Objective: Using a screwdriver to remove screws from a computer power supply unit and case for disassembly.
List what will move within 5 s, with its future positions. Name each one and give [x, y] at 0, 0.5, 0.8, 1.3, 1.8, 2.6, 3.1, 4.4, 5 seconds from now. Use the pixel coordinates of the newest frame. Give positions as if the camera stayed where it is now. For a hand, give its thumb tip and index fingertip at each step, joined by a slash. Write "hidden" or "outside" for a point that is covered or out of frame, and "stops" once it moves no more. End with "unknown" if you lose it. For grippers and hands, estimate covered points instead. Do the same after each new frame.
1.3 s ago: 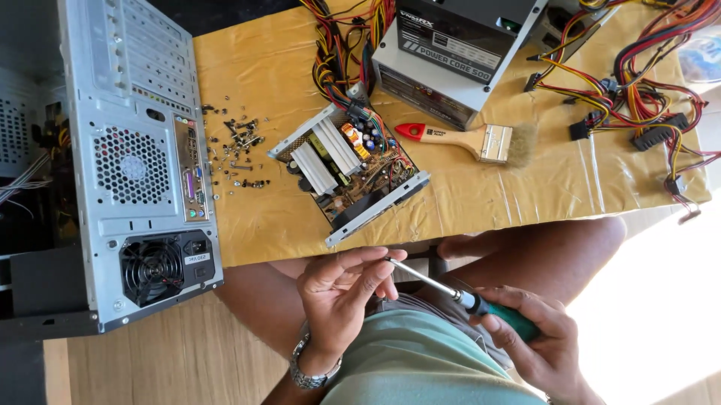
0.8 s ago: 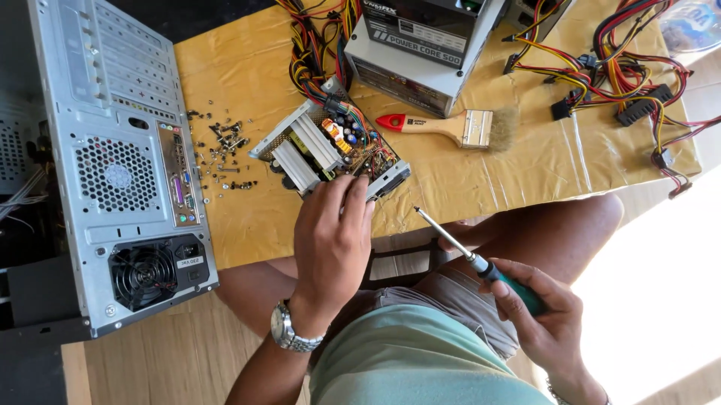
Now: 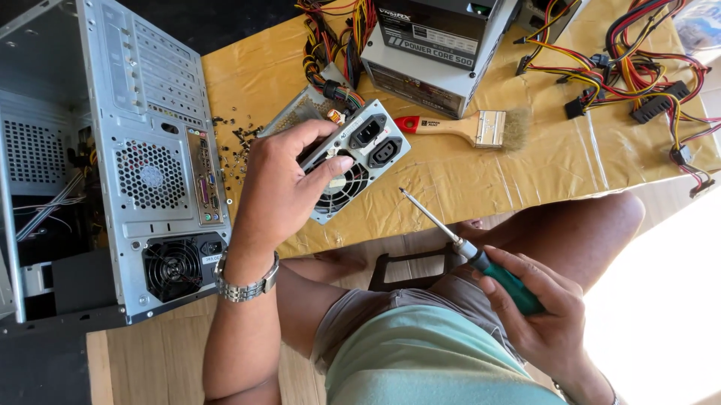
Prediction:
open power supply unit with exposed circuit board: [336, 146] [332, 146] [333, 147] [341, 151] [341, 150] [339, 156] [316, 170] [322, 161] [325, 159]
green-handled screwdriver: [471, 252] [452, 237] [449, 238] [451, 236] [454, 236] [474, 221] [429, 190] [458, 208] [459, 218]
left hand: [350, 158]/[344, 138] [359, 170]/[358, 152] [368, 177]/[365, 160] [386, 188]/[383, 179] [385, 189]/[387, 172] [380, 179]/[373, 164] [342, 162]/[326, 164] [367, 167]/[357, 160] [378, 177]/[373, 160]
right hand: [482, 287]/[489, 252] [462, 264]/[466, 230] [460, 266]/[469, 238] [474, 246]/[459, 242] [452, 264]/[473, 239] [504, 248]/[509, 225] [452, 206]/[491, 188] [480, 236]/[497, 204] [474, 237]/[478, 215]

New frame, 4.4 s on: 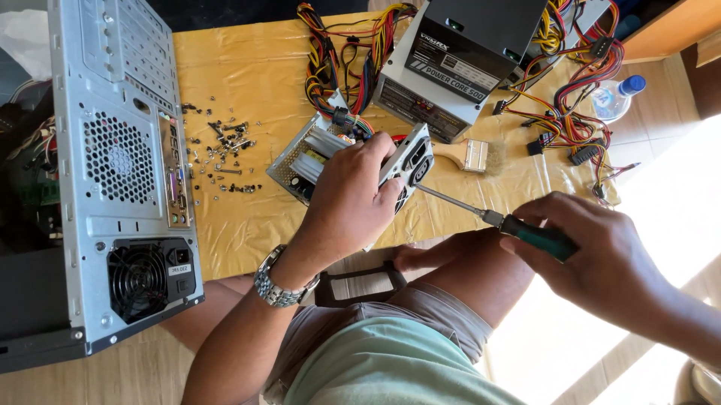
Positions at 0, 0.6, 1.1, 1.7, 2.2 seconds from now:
green-handled screwdriver: [496, 219] [478, 230] [469, 246] [524, 152] [543, 143]
left hand: [395, 177]/[388, 169] [397, 188]/[397, 171] [401, 201]/[403, 183] [388, 240]/[384, 226] [379, 191]/[377, 190]
right hand: [508, 245]/[520, 218] [485, 247]/[485, 229] [477, 250]/[468, 263] [537, 165]/[537, 156] [496, 183]/[495, 181]

